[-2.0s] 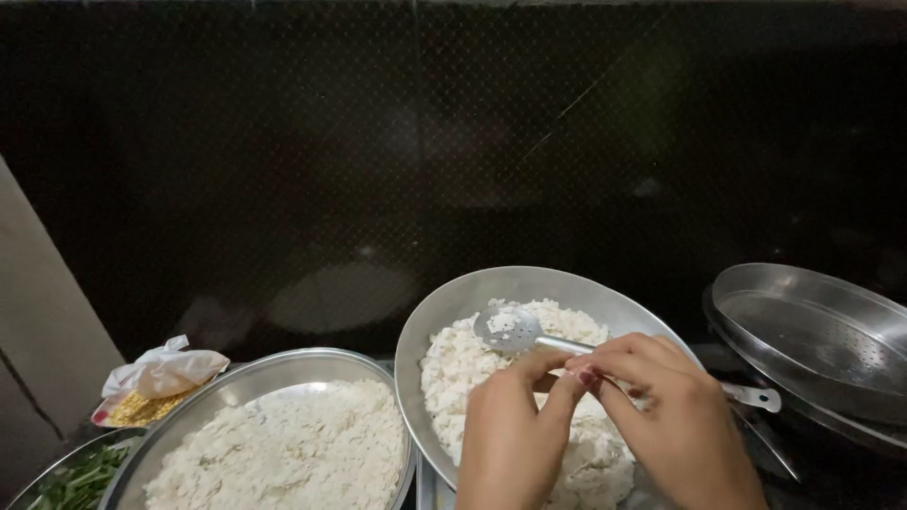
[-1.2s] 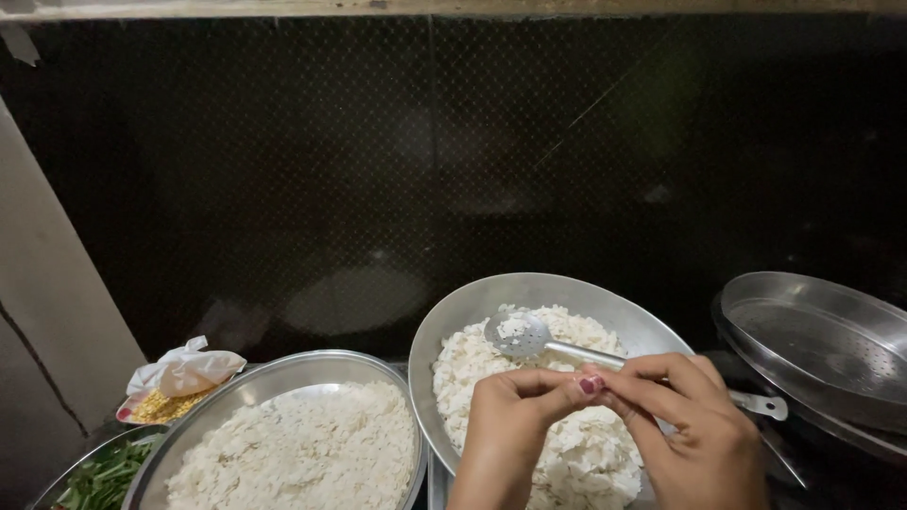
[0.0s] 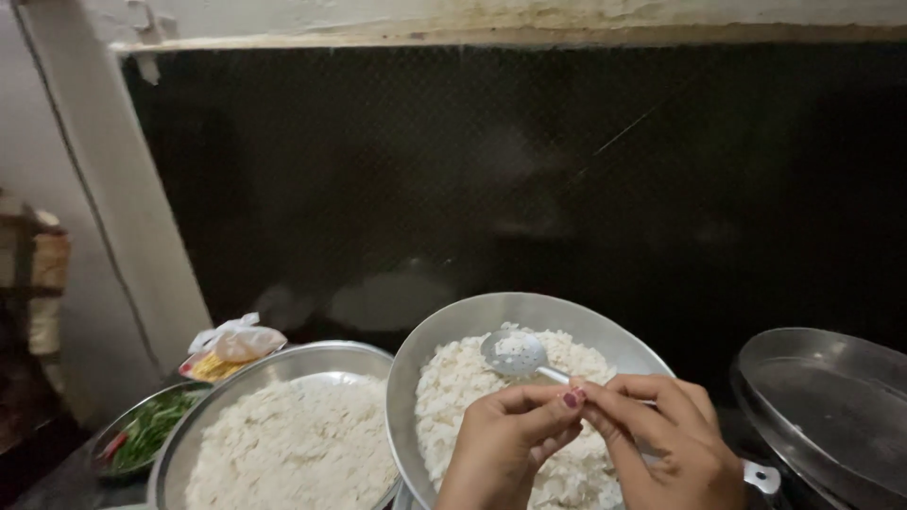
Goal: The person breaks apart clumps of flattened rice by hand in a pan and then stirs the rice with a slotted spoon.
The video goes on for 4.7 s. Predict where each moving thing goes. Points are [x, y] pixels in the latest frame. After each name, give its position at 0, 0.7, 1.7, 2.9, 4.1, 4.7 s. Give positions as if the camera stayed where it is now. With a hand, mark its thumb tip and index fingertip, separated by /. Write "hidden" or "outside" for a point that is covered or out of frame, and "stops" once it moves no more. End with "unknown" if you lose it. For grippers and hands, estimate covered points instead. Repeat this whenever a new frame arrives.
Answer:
left hand: [570, 393]/[580, 399] [575, 393]/[581, 387] [579, 397]/[593, 411] [583, 388]/[590, 419] [574, 403]/[589, 415] [567, 380]/[562, 409]
right hand: [584, 409]/[582, 389] [583, 410]/[590, 392] [595, 421]/[597, 401] [597, 405]/[599, 396] [598, 428]/[600, 411] [589, 426]/[597, 410]

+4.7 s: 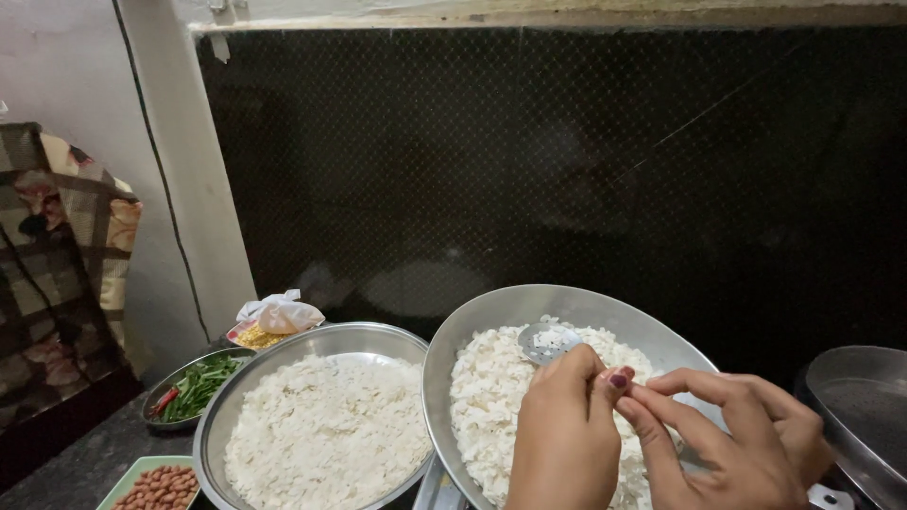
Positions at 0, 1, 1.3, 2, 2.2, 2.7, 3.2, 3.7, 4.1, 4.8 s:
steel slotted spoon: [581, 354] [581, 354] [581, 354] [673, 346] [698, 295] [656, 401] [710, 326] [709, 360] [672, 403] [810, 398]
left hand: [614, 369]/[605, 398] [595, 363]/[582, 367] [562, 333]/[564, 330] [582, 301]/[537, 249] [581, 301]/[534, 246] [588, 314]/[532, 251] [601, 336]/[548, 267] [599, 332]/[537, 267] [573, 348]/[526, 289] [577, 342]/[534, 286]
right hand: [629, 422]/[640, 407] [628, 380]/[631, 370] [643, 384]/[630, 361] [690, 375]/[679, 352] [757, 308]/[715, 280] [676, 405]/[662, 400] [767, 334]/[764, 339] [771, 367]/[739, 351] [714, 412]/[716, 436] outside/[885, 398]

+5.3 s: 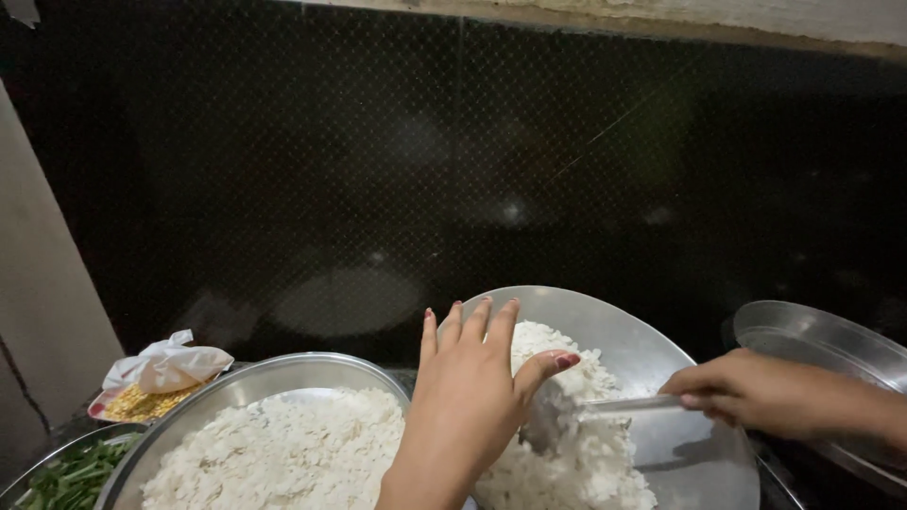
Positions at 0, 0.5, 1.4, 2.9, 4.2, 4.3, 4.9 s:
steel slotted spoon: [649, 405] [662, 376] [628, 396] [682, 342] [668, 334] [701, 312] [619, 414]
left hand: [569, 356]/[502, 303] [557, 340]/[507, 309] [549, 340]/[504, 312] [544, 334]/[505, 309] [545, 325]/[505, 304] stops
right hand: [693, 405]/[676, 410] [731, 378]/[700, 368] [656, 391]/[647, 398] [726, 358]/[707, 356] [772, 365]/[695, 326] [798, 336]/[725, 299] [658, 420]/[637, 420]

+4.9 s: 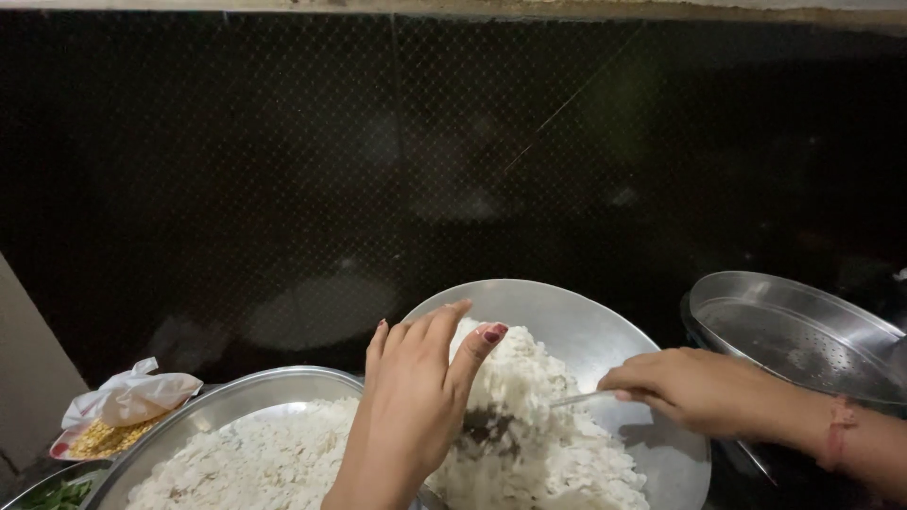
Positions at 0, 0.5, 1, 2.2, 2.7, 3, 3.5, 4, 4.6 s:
steel slotted spoon: [584, 398] [639, 332] [633, 264] [690, 297] [594, 388] [661, 320] [578, 462] [608, 371] [696, 385]
right hand: [619, 400]/[602, 402] [688, 342]/[673, 337] [683, 266]/[641, 251] [736, 302]/[708, 281] [620, 387]/[622, 400] [701, 322]/[682, 317] outside/[621, 457] [670, 396]/[624, 348] [784, 395]/[721, 380]

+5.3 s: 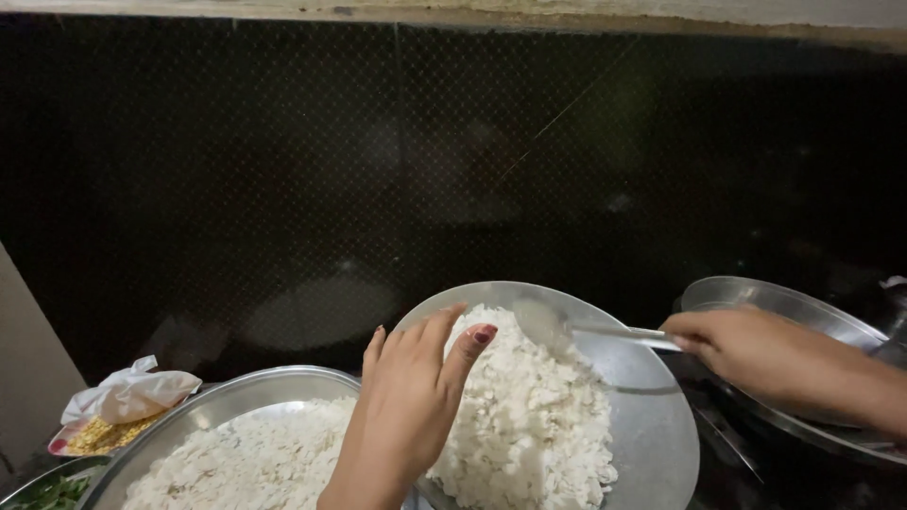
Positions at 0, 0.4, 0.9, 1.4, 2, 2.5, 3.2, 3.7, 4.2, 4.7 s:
steel slotted spoon: [641, 336] [670, 271] [519, 314] [637, 300] [627, 309] [604, 341] [671, 399] [615, 372] [623, 359] [578, 360]
left hand: [480, 322]/[456, 311] [478, 328]/[457, 315] [422, 338]/[411, 325] [427, 338]/[413, 325] [431, 338]/[416, 327] [441, 331]/[429, 324] [454, 334]/[444, 322] [446, 334]/[438, 324] [451, 337]/[440, 326] [458, 343]/[448, 326]
right hand: [682, 350]/[673, 360] [713, 279]/[698, 261] [545, 300]/[535, 306] [680, 267]/[640, 285] [656, 310]/[636, 308] [629, 333]/[640, 354] [707, 400]/[688, 384] [647, 376]/[654, 396] [667, 378]/[653, 383] [609, 379]/[597, 363]

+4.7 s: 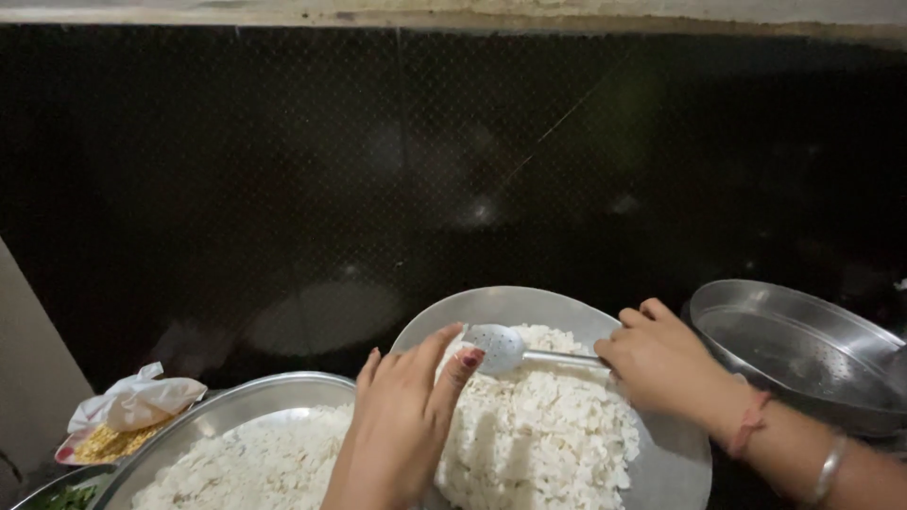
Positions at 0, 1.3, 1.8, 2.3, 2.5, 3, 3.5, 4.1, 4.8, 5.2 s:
left hand: [468, 344]/[457, 328] [569, 372]/[581, 387] [574, 387]/[576, 397] [581, 396]/[581, 410] [574, 386]/[576, 396] [585, 389]/[577, 423] [576, 385]/[576, 411] [578, 400]/[581, 408] [559, 397]/[552, 395] [550, 394]/[545, 382]
right hand: [617, 380]/[605, 365] [573, 383]/[565, 360] [586, 406]/[579, 387] [592, 417]/[589, 400] [586, 413]/[584, 396] [593, 408]/[600, 400] [585, 380]/[584, 387] [590, 367]/[591, 400] [581, 396]/[585, 402] [567, 412]/[587, 412]

